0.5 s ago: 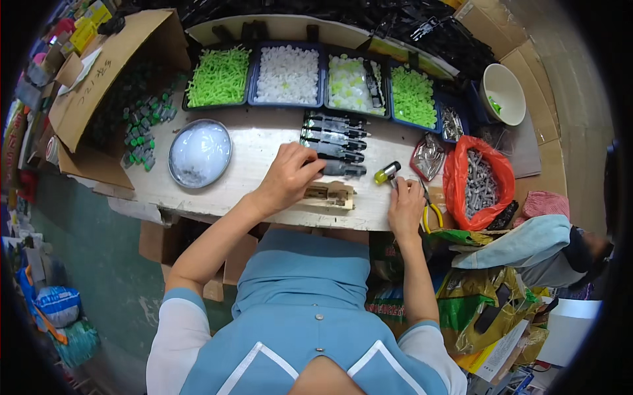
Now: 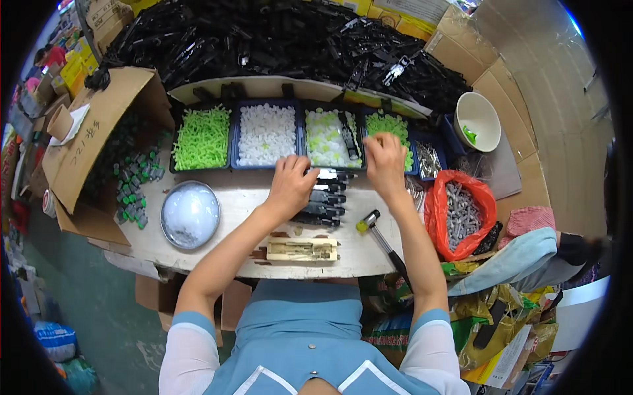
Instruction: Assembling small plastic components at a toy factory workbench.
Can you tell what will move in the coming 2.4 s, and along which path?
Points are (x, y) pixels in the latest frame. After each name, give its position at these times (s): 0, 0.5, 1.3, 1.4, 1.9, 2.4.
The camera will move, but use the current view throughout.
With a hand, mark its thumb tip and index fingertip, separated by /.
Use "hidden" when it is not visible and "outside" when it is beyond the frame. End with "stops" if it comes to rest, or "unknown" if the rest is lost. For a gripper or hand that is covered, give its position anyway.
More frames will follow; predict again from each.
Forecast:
bunch of black plastic toy parts: hidden hidden (308, 20) (310, 13) (307, 21) (293, 45)
left hand: (308, 182)/(314, 174) (150, 224)/(149, 219) (152, 230)/(147, 224) (152, 232)/(148, 226) (151, 234)/(148, 229) (151, 228)/(147, 224)
right hand: (369, 150)/(367, 143) (341, 67)/(343, 64) (304, 16)/(304, 3) (300, 14)/outside (295, 29)/(300, 10) (303, 54)/(290, 28)

